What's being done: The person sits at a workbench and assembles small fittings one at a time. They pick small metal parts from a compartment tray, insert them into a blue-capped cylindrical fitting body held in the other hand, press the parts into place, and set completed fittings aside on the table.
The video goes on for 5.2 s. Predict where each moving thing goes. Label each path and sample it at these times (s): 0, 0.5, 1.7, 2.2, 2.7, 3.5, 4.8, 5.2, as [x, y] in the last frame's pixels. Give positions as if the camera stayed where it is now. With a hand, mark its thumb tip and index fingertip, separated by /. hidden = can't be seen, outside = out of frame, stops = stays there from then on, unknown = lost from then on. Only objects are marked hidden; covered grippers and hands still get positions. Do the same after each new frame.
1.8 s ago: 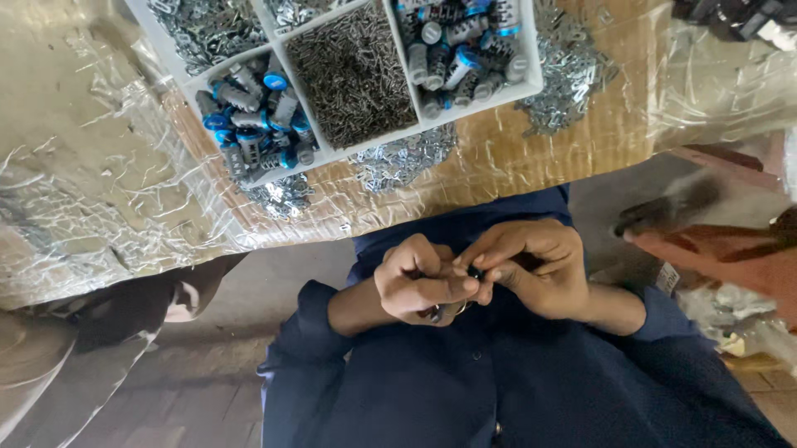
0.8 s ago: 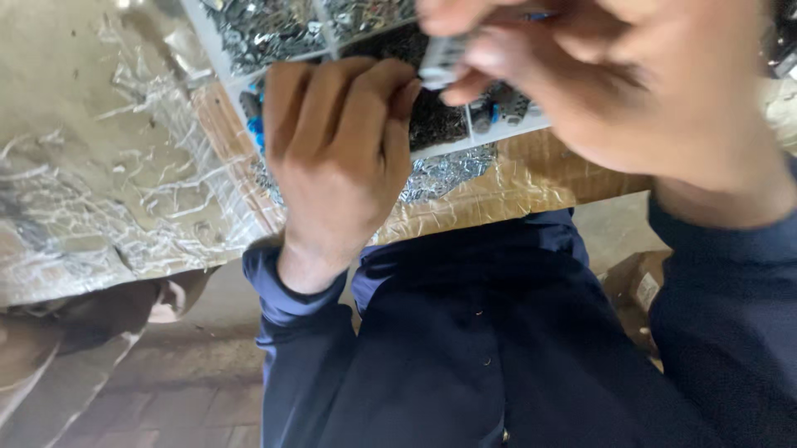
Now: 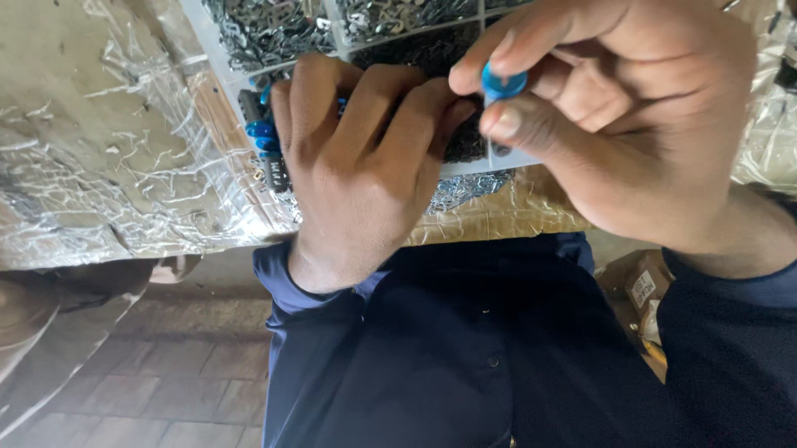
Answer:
blue-capped lock cylinder: [503, 87] [484, 93] [463, 126] [464, 120] [467, 131] [480, 85] [486, 79] [472, 112]
left hand: [456, 108]/[438, 86] [459, 114]/[429, 107] [426, 146]/[395, 135] [432, 146]/[394, 135] [422, 145]/[366, 134] [427, 110]/[421, 89] [431, 90]/[429, 79] [439, 130]/[404, 135]
right hand: [499, 101]/[507, 60] [491, 111]/[499, 53] [472, 138]/[479, 95] [484, 135]/[477, 101] [484, 144]/[480, 101] [491, 116]/[504, 58] [498, 112]/[514, 88] [484, 137]/[489, 88]

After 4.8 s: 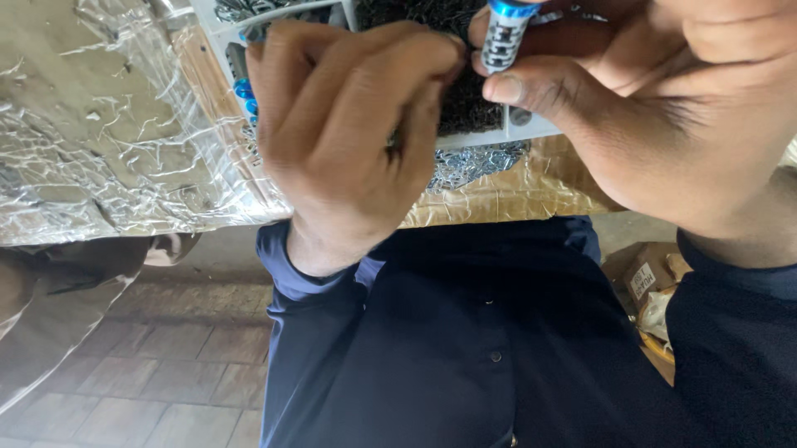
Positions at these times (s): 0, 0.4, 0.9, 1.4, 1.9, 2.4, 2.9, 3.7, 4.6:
blue-capped lock cylinder: [506, 35] [488, 72] [504, 28] [480, 87] [474, 92] [477, 96] [494, 57] [598, 152] [635, 250]
left hand: [442, 49]/[441, 30] [450, 93]/[411, 95] [446, 44]/[436, 27] [445, 103]/[393, 89] [447, 113]/[394, 87] [453, 114]/[400, 83] [441, 95]/[406, 81] [443, 94]/[447, 108] [358, 283]/[369, 278]
right hand: [516, 76]/[538, 45] [499, 104]/[511, 42] [521, 86]/[552, 59] [494, 117]/[498, 58] [485, 119]/[486, 65] [496, 111]/[498, 70] [515, 98]/[532, 33] [611, 166]/[657, 98] [616, 269]/[655, 248]

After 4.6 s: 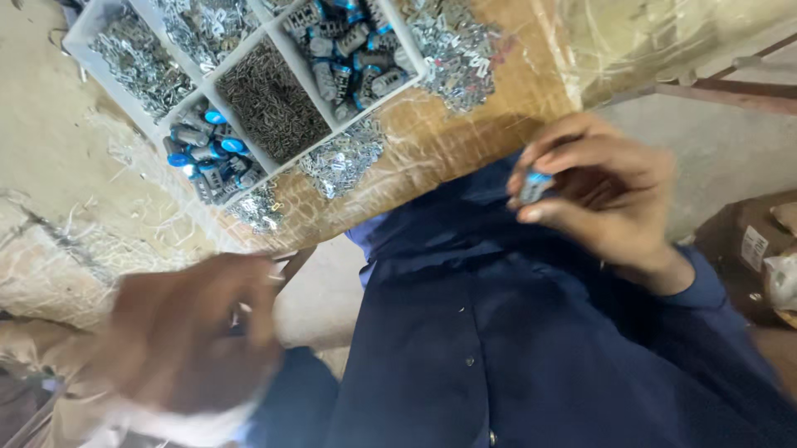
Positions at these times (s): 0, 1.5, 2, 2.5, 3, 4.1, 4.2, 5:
blue-capped lock cylinder: [536, 188] [459, 228] [451, 225] [451, 218] [437, 261] [418, 228] [403, 237] [412, 242]
left hand: [273, 268]/[271, 259] [396, 214]/[390, 184] [374, 199]/[375, 177] [386, 230]/[386, 226] [439, 257]/[424, 239] [410, 243]/[396, 235] [395, 255]/[382, 247] [338, 247]/[314, 234]
right hand: [534, 213]/[545, 179] [461, 249]/[458, 215] [456, 245]/[448, 209] [458, 237]/[450, 197] [453, 266]/[437, 240] [428, 259]/[419, 222] [414, 264]/[400, 231] [421, 263]/[402, 225]

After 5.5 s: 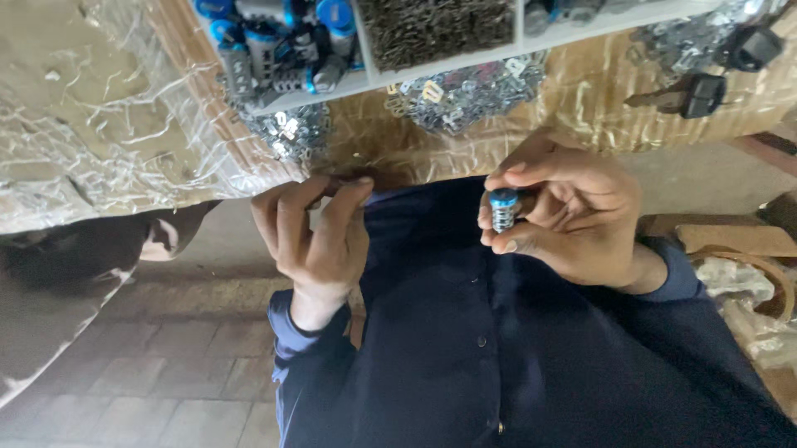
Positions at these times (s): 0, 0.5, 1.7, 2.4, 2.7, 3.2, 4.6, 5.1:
blue-capped lock cylinder: [503, 210] [515, 227] [509, 227] [467, 241] [486, 229] [520, 232] [463, 268] [484, 222]
left hand: [358, 193]/[362, 194] [497, 246]/[532, 246] [496, 230]/[499, 232] [460, 263]/[471, 257] [477, 245]/[468, 240] [503, 231]/[513, 213] [460, 257]/[454, 241] [366, 191]/[359, 186]
right hand: [502, 241]/[507, 184] [517, 253]/[514, 213] [510, 253]/[519, 206] [474, 267]/[470, 229] [486, 263]/[499, 219] [524, 261]/[527, 219] [476, 288]/[468, 250] [483, 247]/[482, 200]

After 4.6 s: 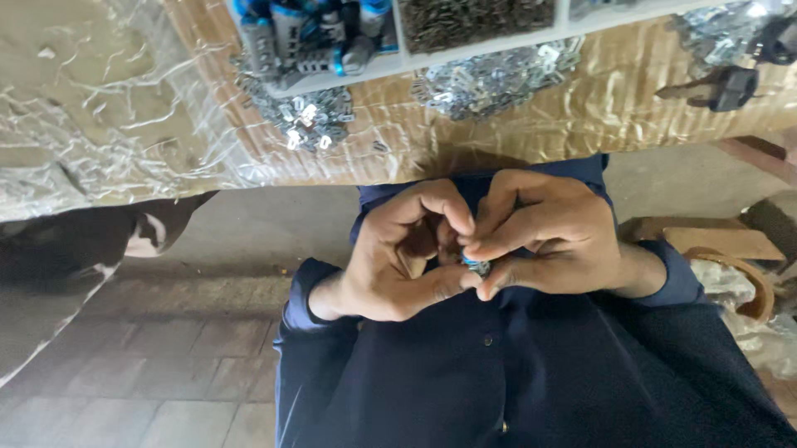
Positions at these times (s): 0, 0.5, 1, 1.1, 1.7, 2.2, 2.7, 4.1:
blue-capped lock cylinder: [476, 263] [500, 215] [493, 236] [511, 255] [711, 175] [588, 203] [502, 235] hidden
pair of black-headed keys: [747, 71] [747, 71] [747, 71] [747, 71] [747, 71] [456, 215] [413, 273] hidden
left hand: [473, 251]/[471, 234] [375, 184]/[370, 177] [480, 257]/[495, 247] [513, 271]/[517, 211] [642, 120]/[702, 68] [510, 240]/[492, 203] [460, 267]/[441, 260] outside
right hand: [487, 283]/[481, 244] [497, 241]/[499, 192] [496, 263]/[493, 223] [519, 281]/[508, 243] [723, 178]/[721, 163] [611, 194]/[625, 186] [508, 234]/[531, 230] outside

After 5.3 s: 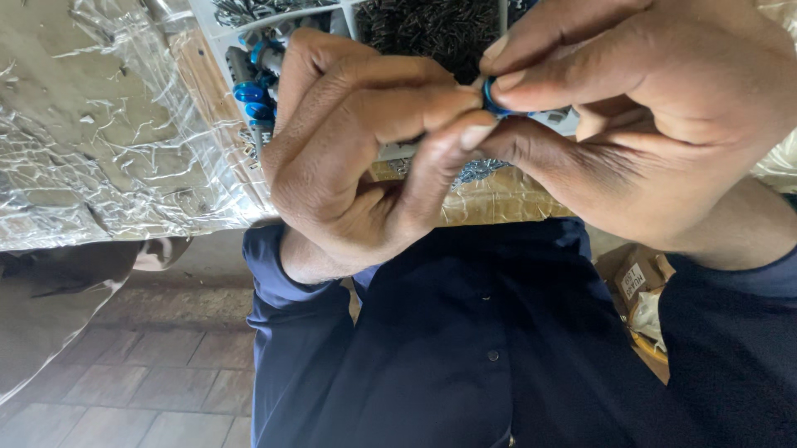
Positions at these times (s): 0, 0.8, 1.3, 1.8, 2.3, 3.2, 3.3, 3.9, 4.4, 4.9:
blue-capped lock cylinder: [494, 100] [496, 96] [491, 95] [480, 111] [506, 61] [497, 107] [502, 95] [501, 68] [499, 99] [501, 104]
left hand: [487, 137]/[457, 101] [455, 114]/[428, 102] [448, 116]/[417, 105] [475, 113]/[443, 107] [453, 102]/[426, 93] [451, 124]/[400, 98] [463, 131]/[406, 116] [444, 114]/[416, 103] [448, 116]/[403, 95] [455, 119]/[409, 95]
right hand: [491, 128]/[520, 74] [486, 119]/[522, 63] [495, 118]/[522, 56] [490, 117]/[502, 87] [516, 110]/[533, 31] [498, 137]/[527, 60] [497, 129]/[519, 59] [500, 102]/[524, 34] [494, 134]/[517, 66] [492, 127]/[520, 63]

